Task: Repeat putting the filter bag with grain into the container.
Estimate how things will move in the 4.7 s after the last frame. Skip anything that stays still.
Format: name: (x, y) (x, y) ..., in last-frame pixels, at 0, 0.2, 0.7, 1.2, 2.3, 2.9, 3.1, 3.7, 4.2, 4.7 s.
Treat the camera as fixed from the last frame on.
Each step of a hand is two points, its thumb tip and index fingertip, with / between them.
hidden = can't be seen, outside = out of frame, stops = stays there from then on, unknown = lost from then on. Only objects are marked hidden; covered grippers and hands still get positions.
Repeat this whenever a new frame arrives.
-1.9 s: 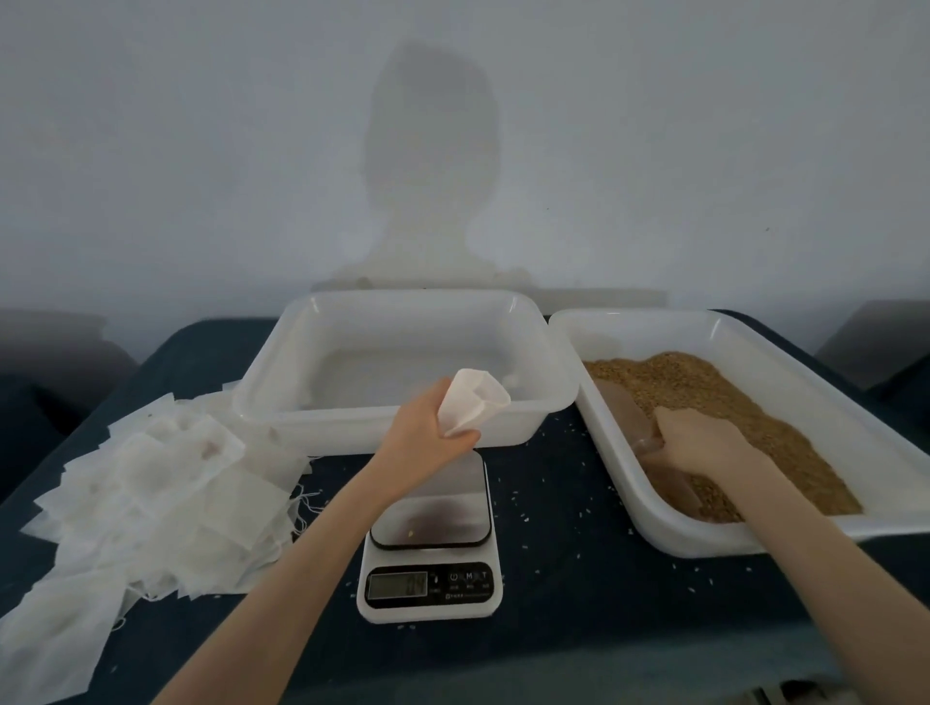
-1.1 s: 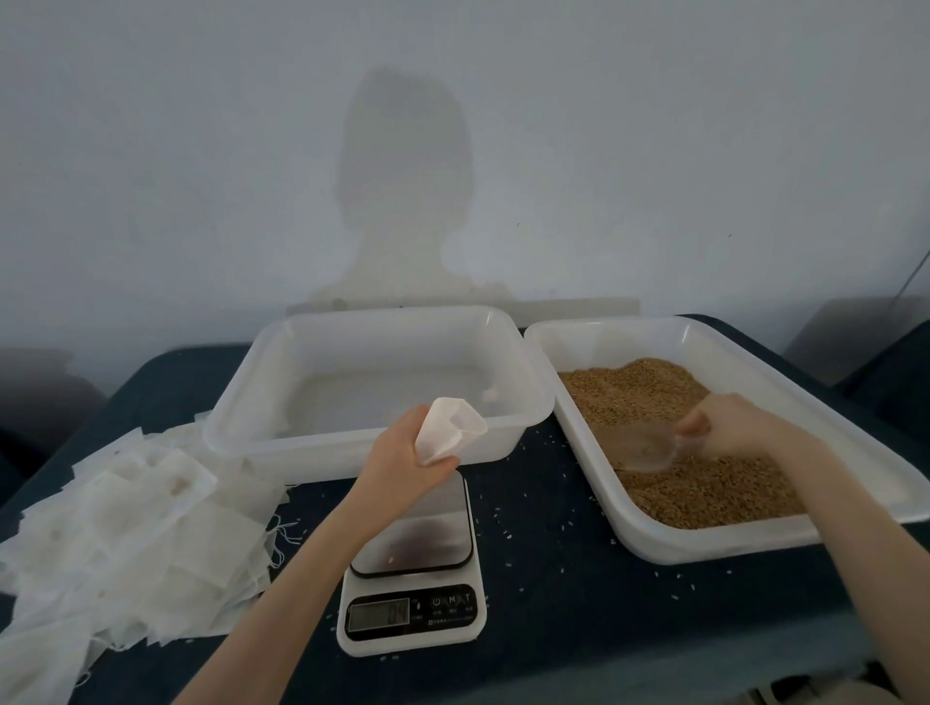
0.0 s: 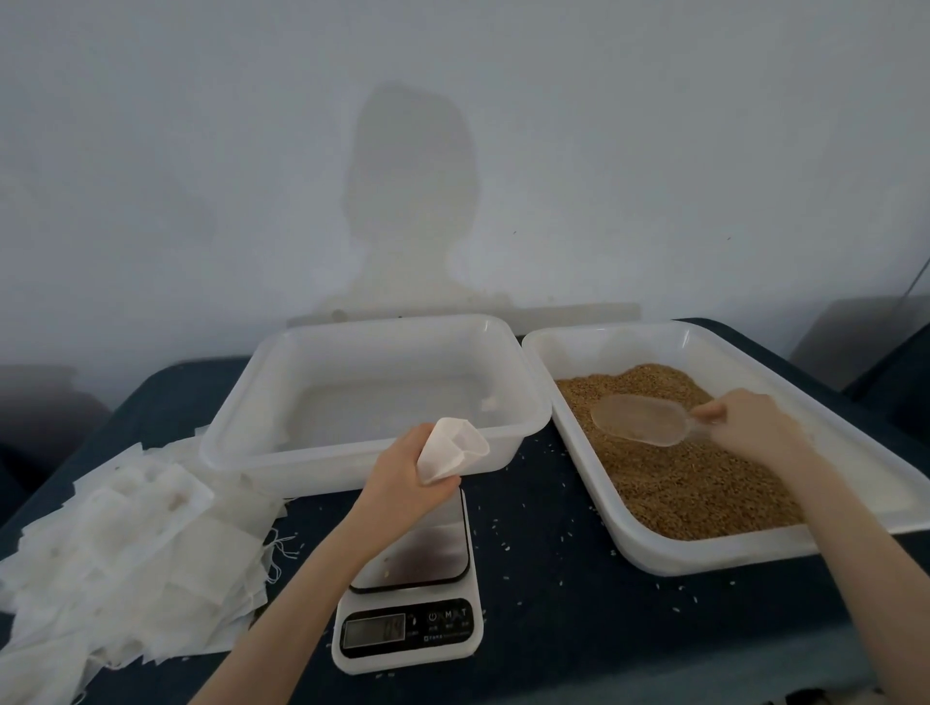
clear plastic scoop: (661, 422) (646, 397) (519, 405) (507, 424) (460, 365) (561, 375) (630, 400) (622, 455) stops
white drawstring filter bag: (450, 451) (445, 451) (423, 447) (419, 453) (435, 437) (439, 443) (441, 490) (402, 509) (391, 510) (376, 505)
left hand: (460, 475)/(454, 432) (456, 475)/(450, 435) (436, 473)/(430, 438) (431, 469)/(420, 436) (457, 433)/(434, 397) (453, 441)/(457, 431) (453, 462)/(451, 462) (393, 516)/(388, 464) (364, 486)/(369, 462) (332, 475)/(342, 463)
right hand: (677, 429)/(675, 419) (679, 433)/(663, 402) (580, 429)/(551, 397) (565, 431)/(531, 410) (520, 295)/(455, 312) (617, 370)/(585, 347) (660, 415)/(664, 409) (617, 413)/(627, 408) (420, 465)/(408, 470) (359, 490)/(366, 459)

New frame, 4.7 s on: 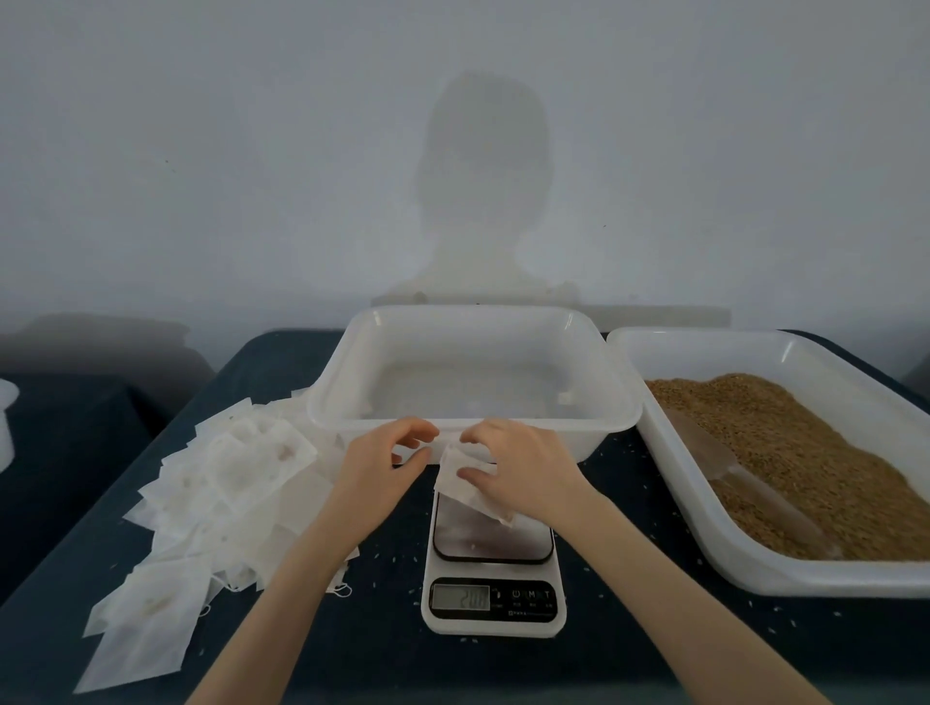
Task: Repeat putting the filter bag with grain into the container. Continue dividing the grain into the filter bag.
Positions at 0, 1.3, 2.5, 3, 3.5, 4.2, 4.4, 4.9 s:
white drawstring filter bag: (468, 480) (461, 418) stops
white drawstring filter bag: hidden hidden (261, 472) (343, 482) (351, 511) (395, 498) (414, 494) (458, 458)
left hand: (428, 446)/(442, 435) (390, 375)/(400, 378) (245, 444)/(272, 438) (325, 463)/(348, 458) (348, 474)/(374, 457) (399, 471)/(400, 475) (417, 458)/(425, 467) (487, 465)/(480, 407)
right hand: (452, 463)/(457, 436) (467, 396)/(453, 405) (346, 521)/(328, 521) (368, 462)/(354, 487) (344, 476)/(359, 497) (429, 463)/(422, 467) (449, 452)/(424, 468) (474, 463)/(465, 466)

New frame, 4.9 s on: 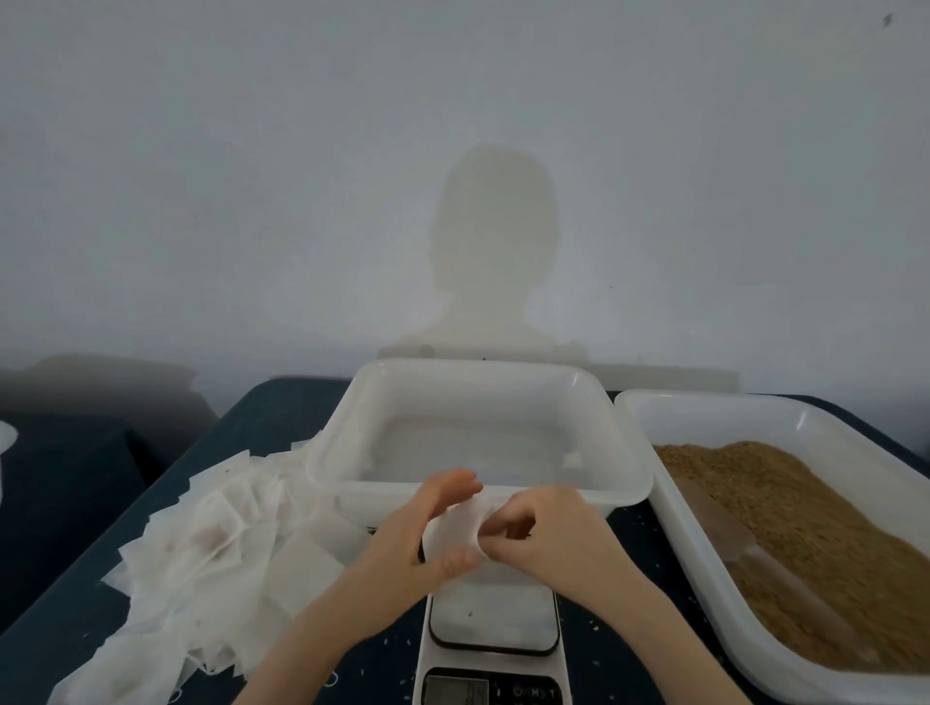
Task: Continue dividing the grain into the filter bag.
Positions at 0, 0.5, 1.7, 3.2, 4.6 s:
clear plastic scoop: (737, 542) (737, 542) (816, 565) (771, 510) (700, 467)
white drawstring filter bag: (459, 535) (530, 517) (637, 523) (622, 520) (619, 521)
left hand: (489, 545)/(484, 479) (541, 542)/(538, 517) (638, 548)/(634, 528) (629, 546)/(629, 522) (659, 541)/(625, 504)
right hand: (475, 542)/(466, 543) (560, 502)/(548, 504) (901, 568)/(884, 559) (881, 560)/(835, 531) (766, 419)/(703, 408)

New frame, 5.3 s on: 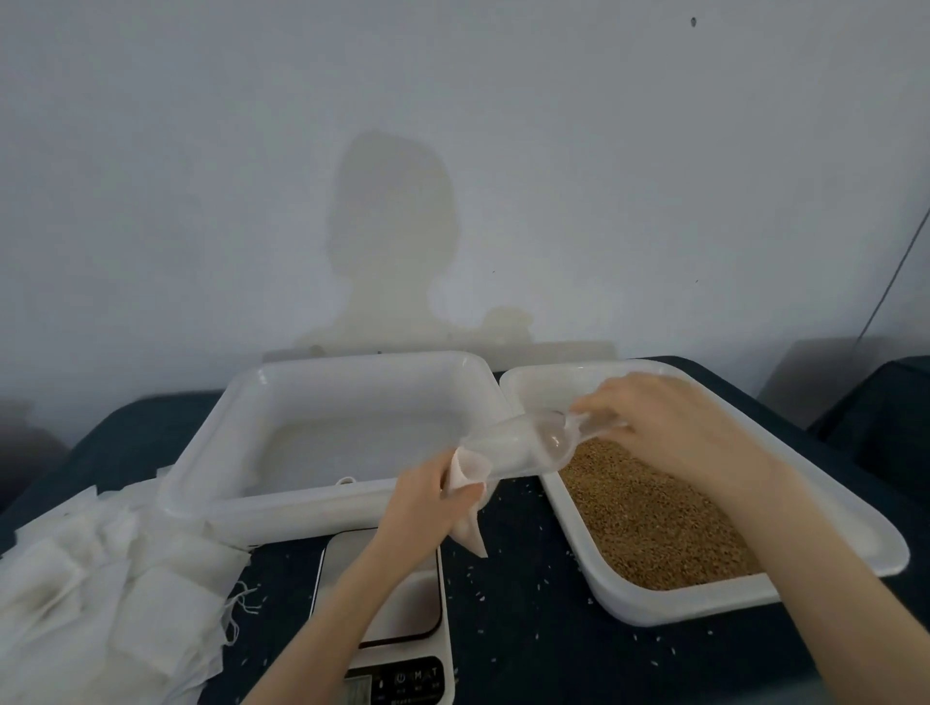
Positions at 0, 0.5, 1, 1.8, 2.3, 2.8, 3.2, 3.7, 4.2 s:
clear plastic scoop: (541, 440) (651, 470) (636, 511) (642, 519) (642, 519) (642, 519) (642, 519) (642, 519) (635, 511)
white drawstring filter bag: (468, 497) (480, 508) (413, 538) (360, 570) (360, 570) (333, 573) (344, 518) (424, 502) (497, 497)
left hand: (478, 481)/(478, 475) (499, 487)/(490, 495) (418, 521)/(423, 522) (299, 577)/(299, 527) (256, 573)/(270, 553) (290, 574)/(299, 546) (399, 577)/(357, 480) (446, 528)/(449, 508) (507, 521)/(505, 492)
right hand: (584, 425)/(561, 411) (695, 489)/(675, 463) (661, 513)/(650, 500) (418, 531)/(406, 538) (394, 547)/(382, 544) (336, 522)/(344, 518) (343, 471)/(354, 490) (435, 461)/(441, 480) (648, 513)/(655, 507)

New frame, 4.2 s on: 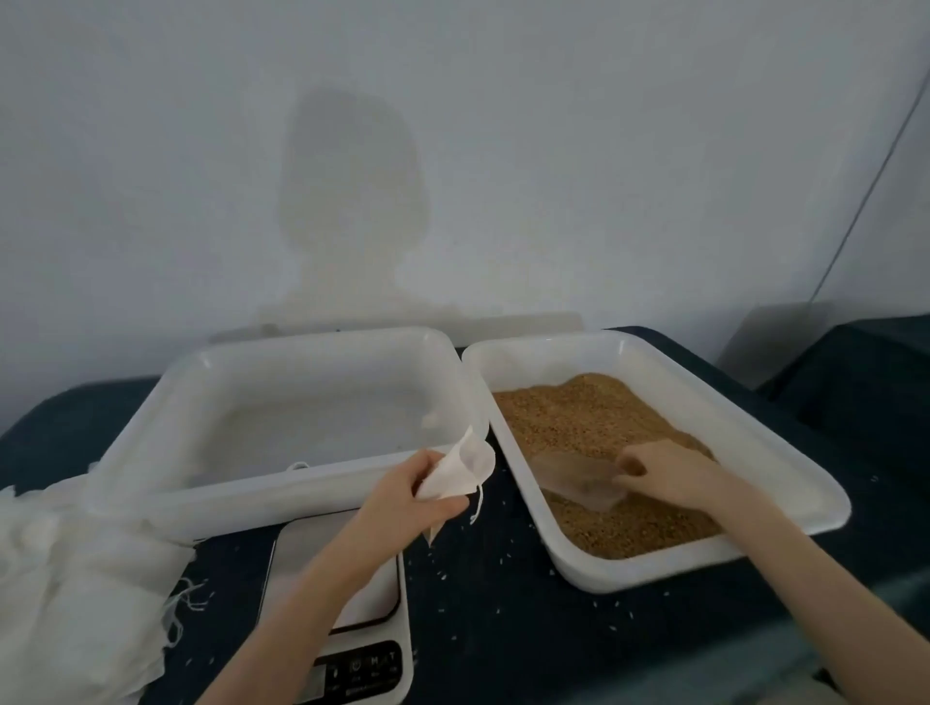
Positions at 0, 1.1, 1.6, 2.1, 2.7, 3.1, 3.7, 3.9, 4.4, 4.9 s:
clear plastic scoop: (596, 481) (603, 479) (629, 449) (616, 451) (616, 480) (610, 448) (547, 470) (538, 476) (500, 475) (480, 412)
white drawstring filter bag: (455, 475) (444, 490) (446, 495) (445, 500) (449, 505) (441, 502) (436, 500) (432, 499) (424, 506) (436, 477)
left hand: (465, 499)/(462, 470) (456, 514)/(455, 485) (453, 519)/(454, 496) (451, 525)/(453, 503) (457, 528)/(457, 506) (450, 529)/(450, 504) (446, 523)/(441, 499) (443, 522)/(436, 496) (455, 525)/(443, 491) (471, 485)/(446, 443)
right hand: (609, 482)/(615, 475) (621, 487)/(625, 490) (650, 444)/(637, 433) (636, 465)/(626, 447) (631, 473)/(632, 472) (641, 463)/(624, 447) (583, 476)/(564, 470) (572, 484)/(554, 477) (527, 477)/(522, 464) (530, 374)/(477, 370)

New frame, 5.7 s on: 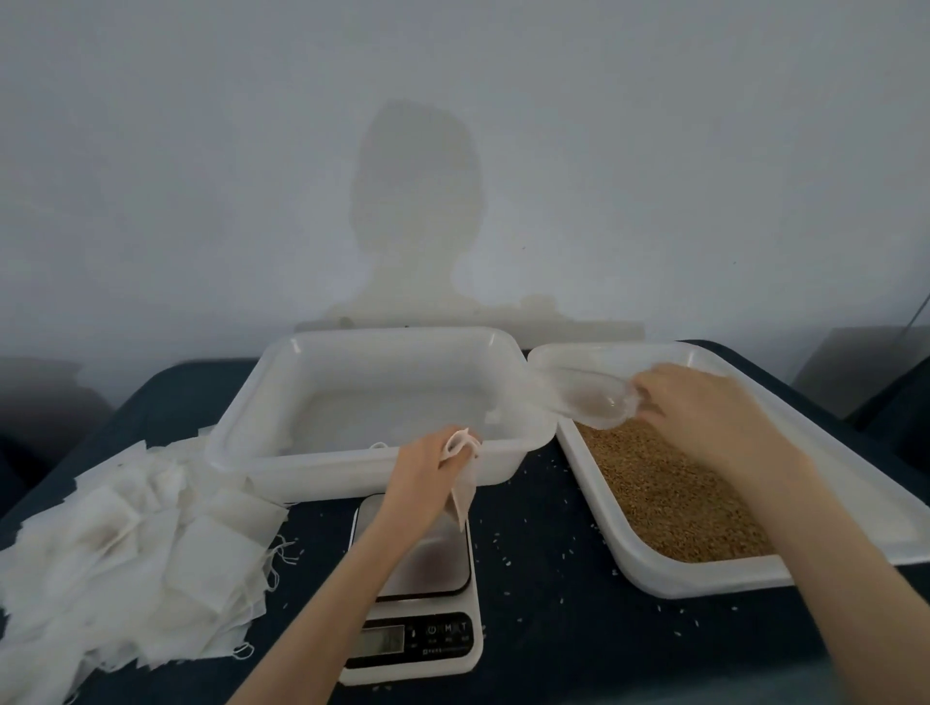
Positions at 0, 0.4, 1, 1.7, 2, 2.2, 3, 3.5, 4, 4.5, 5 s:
clear plastic scoop: (596, 397) (637, 465) (634, 473) (630, 483) stops
white drawstring filter bag: (462, 472) (441, 508) (410, 505) (402, 507) (380, 515) (377, 496) (418, 425) (416, 443) stops
white drawstring filter bag: (212, 563) (212, 563) (212, 563) (212, 563) (212, 563) (212, 563) (212, 563) (212, 563) (212, 563) (227, 555) (242, 547)
left hand: (464, 445)/(476, 456) (431, 493)/(455, 490) (395, 510)/(397, 473) (304, 498)/(319, 490) (313, 500)/(330, 489) (343, 484)/(364, 464) (408, 426)/(419, 426) (371, 407)/(391, 399) (242, 567)/(258, 521) (233, 540)/(256, 521) (248, 522)/(264, 493)
right hand: (630, 401)/(631, 400) (656, 478)/(681, 488) (518, 431)/(517, 436) (436, 497)/(427, 494) (363, 523)/(371, 472) (395, 478)/(384, 473) (432, 420)/(424, 419) (414, 416)/(397, 423) (296, 535)/(274, 553) (286, 579)/(259, 600) (252, 542)/(255, 542)

